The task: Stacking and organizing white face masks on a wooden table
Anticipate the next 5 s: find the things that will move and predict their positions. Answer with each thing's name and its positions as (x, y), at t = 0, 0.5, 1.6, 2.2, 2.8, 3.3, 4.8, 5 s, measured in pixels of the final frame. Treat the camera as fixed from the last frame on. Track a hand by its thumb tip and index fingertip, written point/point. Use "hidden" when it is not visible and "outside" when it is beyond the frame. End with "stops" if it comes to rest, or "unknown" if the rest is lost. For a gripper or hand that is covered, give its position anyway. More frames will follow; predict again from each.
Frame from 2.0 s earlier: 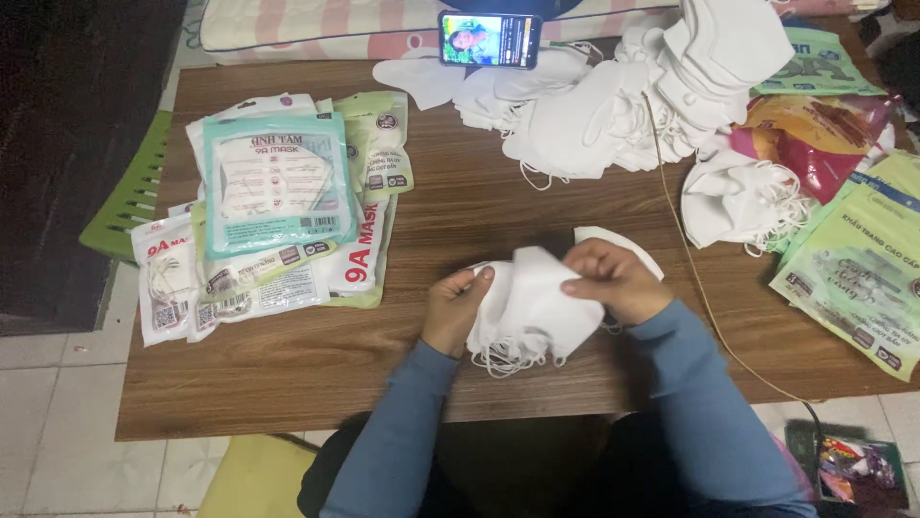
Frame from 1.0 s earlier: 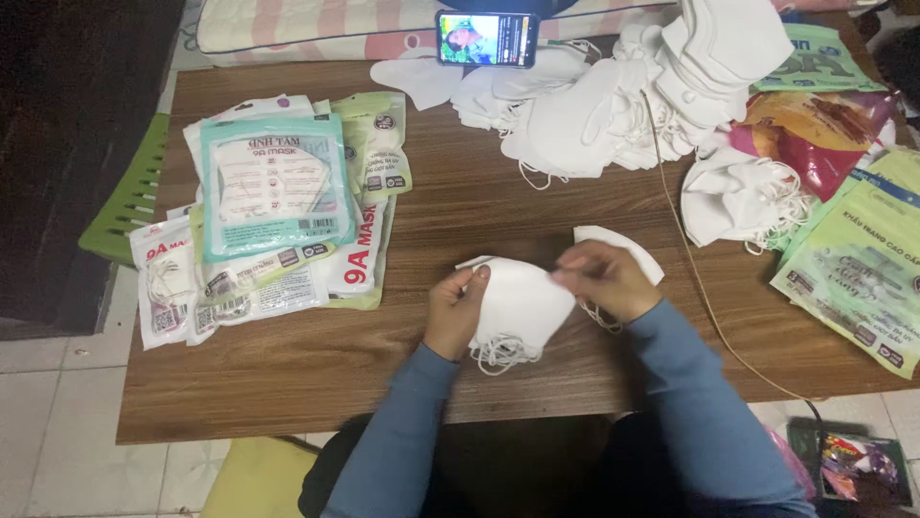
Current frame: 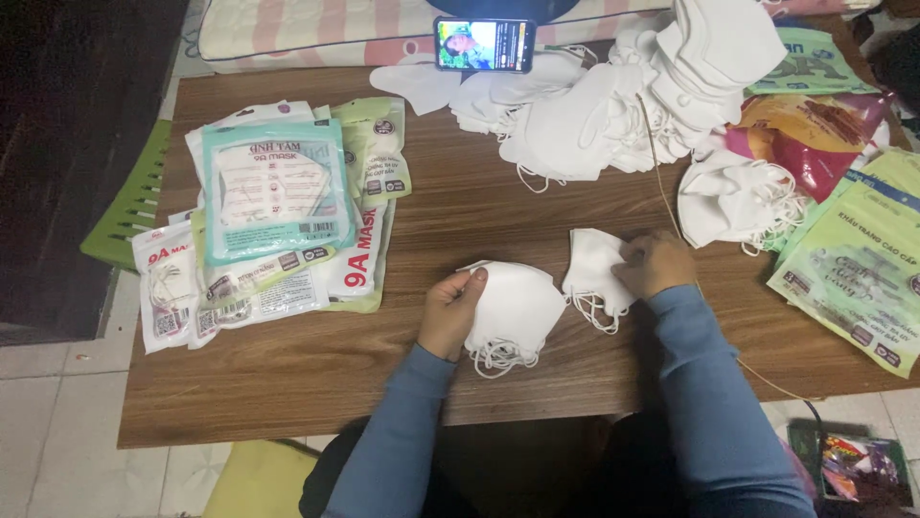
white face mask: (598, 268) (594, 260) (517, 302) hidden hidden hidden hidden hidden
white face mask: hidden hidden (611, 255) (597, 265) (597, 267) (614, 251) (520, 301) hidden
right hand: (617, 266)/(625, 253) (619, 249)/(620, 226) (538, 282)/(542, 264) (617, 263)/(628, 242) (619, 259)/(626, 246) (633, 242)/(641, 228) (609, 254)/(621, 237) (617, 260)/(631, 235)

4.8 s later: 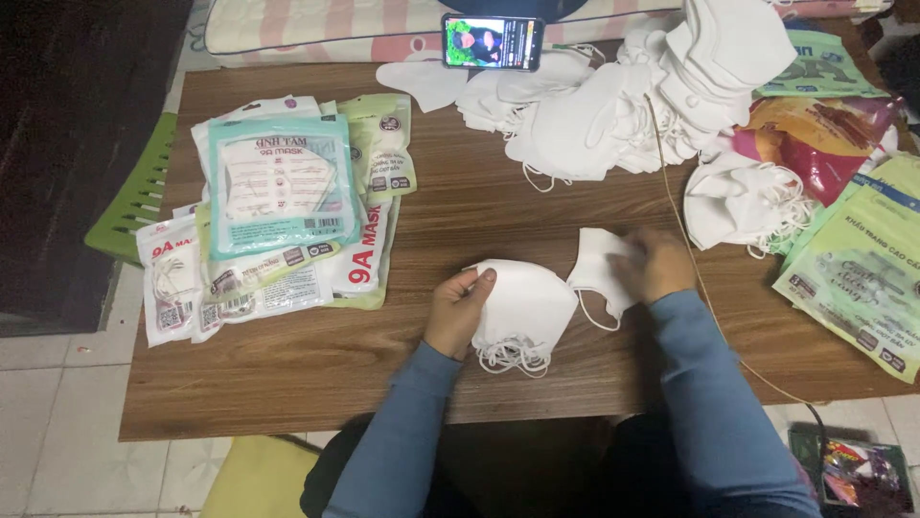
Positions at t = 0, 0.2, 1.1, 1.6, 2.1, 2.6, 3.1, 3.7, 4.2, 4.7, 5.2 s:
stack of white face masks: (520, 309) (521, 311) (520, 309) (504, 316) (519, 312) (521, 311) (522, 309) (522, 308) (515, 311) (528, 309) (457, 247)
white face mask: (604, 268) (606, 267) (608, 253) (551, 291) (535, 303) (530, 303) hidden hidden hidden hidden hidden
white face mask: hidden hidden hidden (607, 253) (607, 253) (607, 253) (601, 265) (605, 235) (546, 289) (536, 300) hidden
left hand: (493, 273)/(496, 272) (496, 274)/(498, 271) (493, 274)/(496, 272) (494, 273)/(499, 273) (495, 265)/(508, 275) (496, 275)/(499, 275) (496, 274)/(498, 275) (492, 273)/(491, 271) (496, 270)/(503, 266) (511, 278)/(515, 274) (413, 250)/(406, 227)
right hand: (613, 257)/(626, 239) (622, 262)/(636, 238) (626, 247)/(639, 242) (582, 268)/(588, 240) (544, 295)/(546, 266) (550, 283)/(554, 256) (615, 266)/(631, 241) (635, 227)/(645, 223) (566, 266)/(573, 257) (549, 277)/(556, 267) (522, 297)/(527, 273)

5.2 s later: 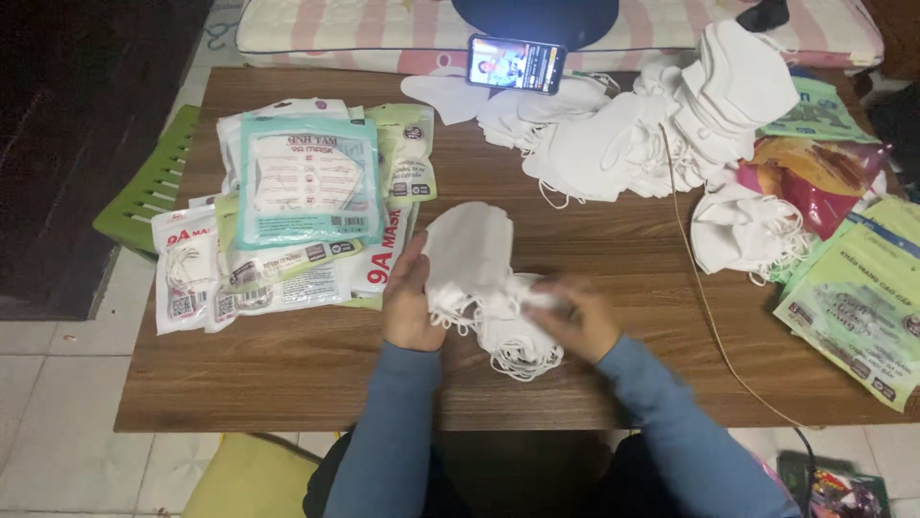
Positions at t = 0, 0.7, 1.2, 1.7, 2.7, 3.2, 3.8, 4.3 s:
stack of white face masks: (469, 259) (491, 279) (500, 294) (498, 299) (498, 302) (497, 300) (489, 302) (514, 310)
stack of white face masks: (520, 328) (540, 277) (543, 281) (523, 280) stops
white face mask: hidden hidden hidden (585, 284) (587, 285) (579, 285) (547, 309) (522, 309)
left hand: (426, 259)/(419, 236) (471, 266)/(467, 243) (481, 280)/(478, 260) (478, 275)/(478, 265) (485, 277)/(487, 266) (487, 275)/(490, 269) (489, 268)/(493, 269) (491, 278)/(494, 280)
right hand: (529, 312)/(535, 288) (581, 294)/(583, 272) (575, 280)/(605, 234) (584, 291)/(612, 246) (596, 285)/(612, 265) (589, 275)/(598, 263) (559, 292)/(562, 283) (564, 278)/(569, 261)

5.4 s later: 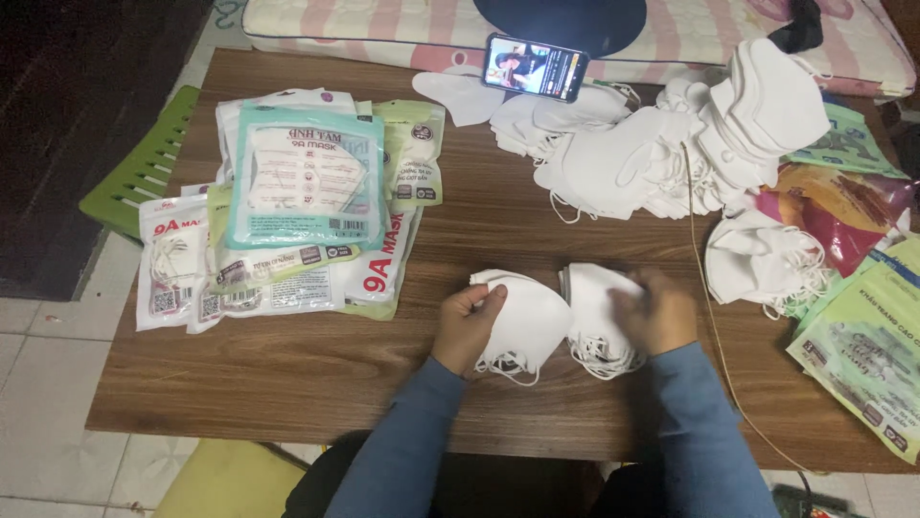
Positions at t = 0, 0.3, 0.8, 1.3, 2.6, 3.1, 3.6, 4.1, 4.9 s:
white face mask: (601, 302) (615, 292) (613, 341) (554, 330) (530, 322) hidden hidden hidden hidden
white face mask: hidden hidden hidden hidden (600, 306) (605, 302) (585, 312) (550, 329) (536, 324)
left hand: (497, 288)/(500, 292) (497, 287)/(499, 292) (498, 288)/(500, 291) (521, 289)/(530, 299) (508, 294)/(512, 293) (507, 292)/(509, 293) (505, 289)/(508, 293) (524, 295)/(526, 300) (510, 293)/(517, 295)
right hand: (617, 296)/(630, 280) (638, 284)/(648, 275) (614, 310)/(609, 297) (566, 315)/(571, 306) (599, 309)/(625, 275) (628, 288)/(637, 277) (595, 298)/(601, 288) (561, 316)/(566, 307) (603, 308)/(627, 274)

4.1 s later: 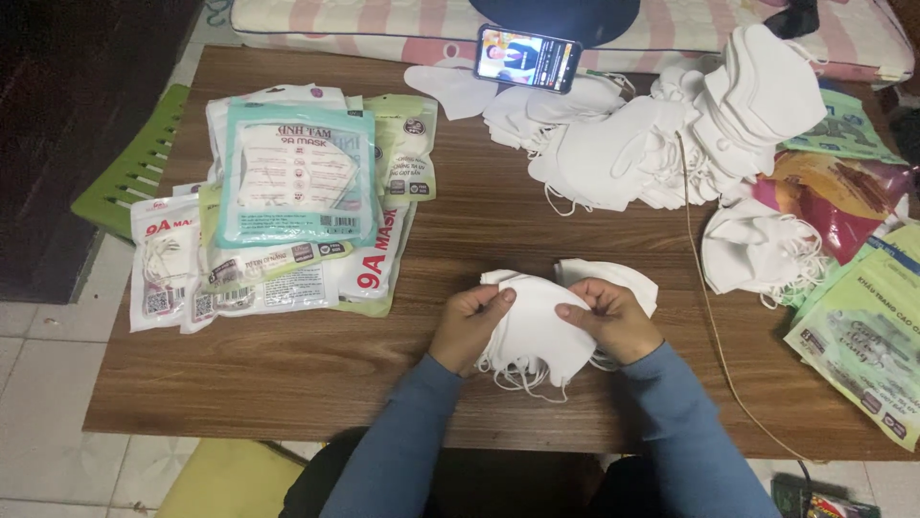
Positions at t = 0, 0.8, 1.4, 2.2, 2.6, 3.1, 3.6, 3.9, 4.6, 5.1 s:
white face mask: hidden (596, 296) (596, 296) (595, 298) (596, 298) (597, 304) (547, 329) (542, 331) (527, 318) hidden
left hand: (518, 292)/(521, 296) (505, 289)/(512, 291) (503, 289)/(507, 289) (502, 289)/(505, 288) (502, 290)/(504, 290) (494, 284)/(498, 285) (519, 291)/(520, 294) (519, 296)/(519, 297) (506, 288)/(508, 287) (504, 288)/(504, 288)
right hand: (557, 312)/(562, 302) (600, 302)/(623, 267) (603, 303)/(623, 275) (617, 282)/(620, 273) (617, 281)/(621, 272) (619, 278)/(629, 270) (561, 302)/(567, 295) (554, 306)/(560, 297) (592, 305)/(611, 268) (601, 300)/(614, 274)

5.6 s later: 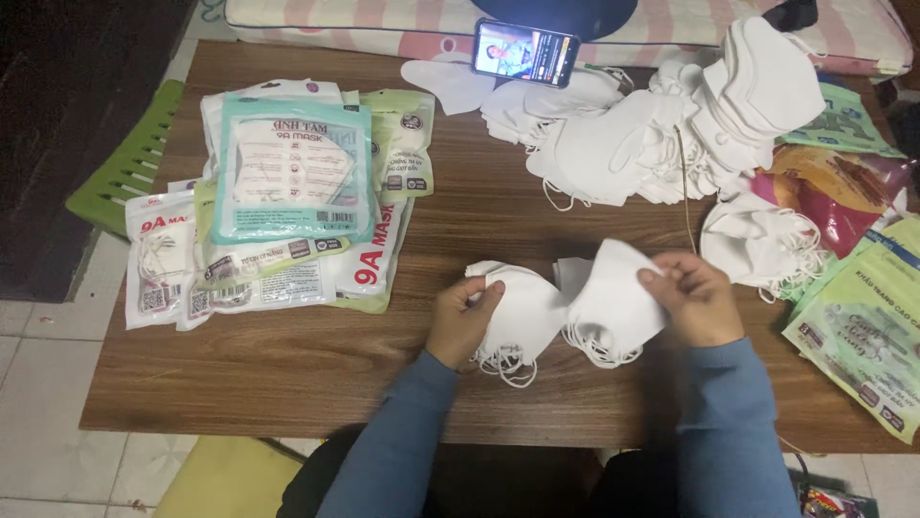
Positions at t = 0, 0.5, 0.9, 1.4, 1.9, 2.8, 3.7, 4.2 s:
stack of white face masks: (592, 319) (592, 319) (592, 319) (594, 312) (613, 295) (622, 287) stops
white face mask: (618, 296) (549, 328) (537, 322) hidden hidden hidden hidden hidden
white face mask: hidden hidden hidden (592, 296) (611, 282) (555, 320) (530, 312) hidden
right hand: (608, 297)/(611, 280) (564, 308)/(568, 294) (569, 295)/(571, 276) (596, 310)/(613, 269) (614, 293)/(641, 264) (572, 295)/(574, 289) (599, 283)/(611, 261) (613, 292)/(649, 243)

